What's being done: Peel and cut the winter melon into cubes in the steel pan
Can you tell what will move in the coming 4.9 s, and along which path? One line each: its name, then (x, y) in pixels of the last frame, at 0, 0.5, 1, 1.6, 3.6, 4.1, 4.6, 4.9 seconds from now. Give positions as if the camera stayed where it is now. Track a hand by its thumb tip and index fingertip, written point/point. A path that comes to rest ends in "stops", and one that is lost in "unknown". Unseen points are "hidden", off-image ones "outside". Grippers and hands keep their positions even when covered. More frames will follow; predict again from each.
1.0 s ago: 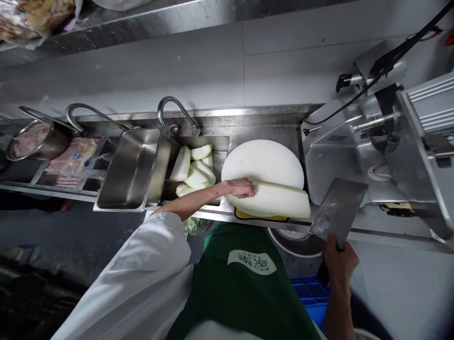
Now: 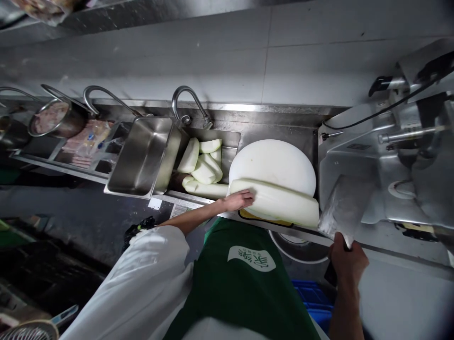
steel cleaver with black handle: (345, 213) (326, 185) (292, 165) stops
long peeled winter melon wedge: (274, 202) (278, 203) (270, 201) (264, 199) (225, 162) stops
left hand: (252, 204)/(250, 208) (210, 196)/(211, 195) unknown
right hand: (336, 235)/(338, 246) (335, 214)/(340, 214) (296, 179)/(300, 175) (287, 192)/(292, 193) unknown

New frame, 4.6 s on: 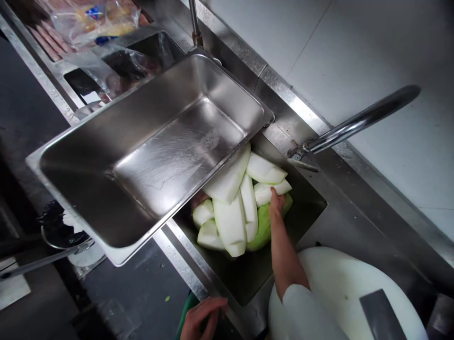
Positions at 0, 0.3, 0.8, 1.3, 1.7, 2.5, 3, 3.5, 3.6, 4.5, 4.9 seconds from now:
steel cleaver with black handle: (383, 318) (383, 318) (383, 318) (383, 318) (371, 321) outside outside outside outside outside outside
long peeled winter melon wedge: (272, 191) (294, 206) outside outside outside outside outside outside outside outside outside
left hand: (218, 308)/(230, 304) (216, 307)/(229, 305) (262, 334)/(236, 268) outside/(277, 329) outside/(276, 315) outside/(277, 312) outside/(280, 320) outside/(281, 328) outside/(283, 333) outside outside
right hand: (273, 186)/(275, 188) (296, 205)/(310, 207) outside unknown

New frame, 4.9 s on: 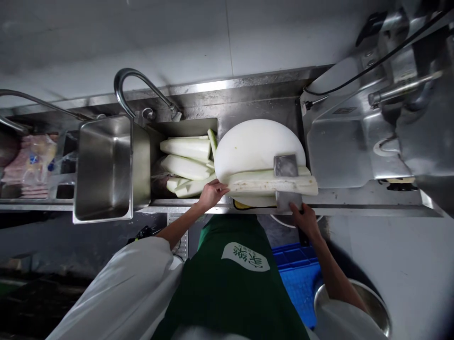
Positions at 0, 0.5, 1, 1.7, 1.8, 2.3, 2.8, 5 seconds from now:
steel cleaver with black handle: (287, 185) (277, 193) (255, 191) (250, 194) (245, 191) (227, 187) (214, 176) (187, 205)
long peeled winter melon wedge: (270, 183) (270, 186) (269, 185) (267, 186) (266, 185) (265, 185) (260, 184) (244, 197)
left hand: (230, 187)/(229, 187) (229, 185)/(228, 186) (227, 185)/(229, 187) (227, 185)/(229, 188) (227, 185)/(228, 188) (226, 185)/(227, 189) (222, 184)/(223, 185) (223, 195)/(219, 184)
right hand: (290, 202)/(296, 211) (279, 207)/(289, 215) (267, 206)/(276, 213) (264, 207)/(272, 215) (261, 207)/(269, 214) (243, 202)/(251, 208) (223, 193)/(226, 197) unknown

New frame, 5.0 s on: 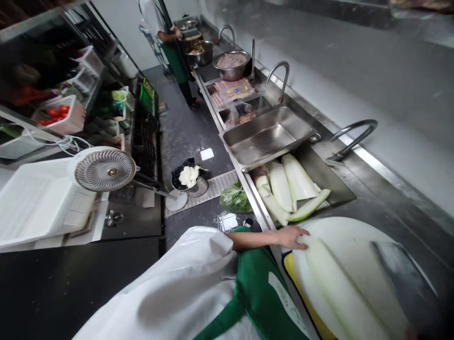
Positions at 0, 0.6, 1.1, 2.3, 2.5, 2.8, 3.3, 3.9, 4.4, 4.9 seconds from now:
long peeled winter melon wedge: (342, 291) (325, 270) hidden hidden hidden hidden hidden hidden hidden hidden

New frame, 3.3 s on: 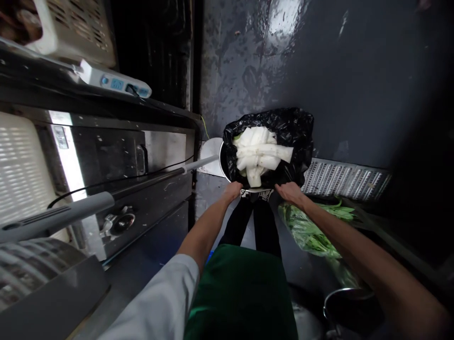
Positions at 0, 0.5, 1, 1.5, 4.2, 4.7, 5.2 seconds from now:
black plastic trash bag: (267, 151) (275, 167) (272, 170) (265, 167) (296, 158) (331, 173) hidden
left hand: (239, 190)/(241, 192) (224, 203)/(231, 199) (218, 198)/(217, 200) (225, 160)/(225, 166) (254, 141)/(260, 153) (224, 175)/(228, 197) (147, 60)/(165, 78)
right hand: (280, 189)/(278, 189) (317, 223)/(308, 220) (330, 183)/(324, 178) (308, 166)/(309, 166) (333, 164)/(345, 156) (327, 202)/(318, 204) (412, 201)/(410, 218)

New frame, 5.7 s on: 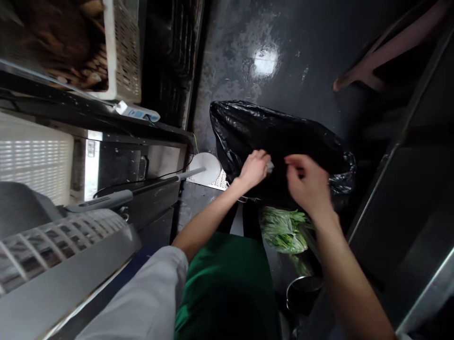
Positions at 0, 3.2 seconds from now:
black plastic trash bag: (280, 154) outside
left hand: (266, 166)/(272, 163) outside
right hand: (298, 165)/(291, 157) outside

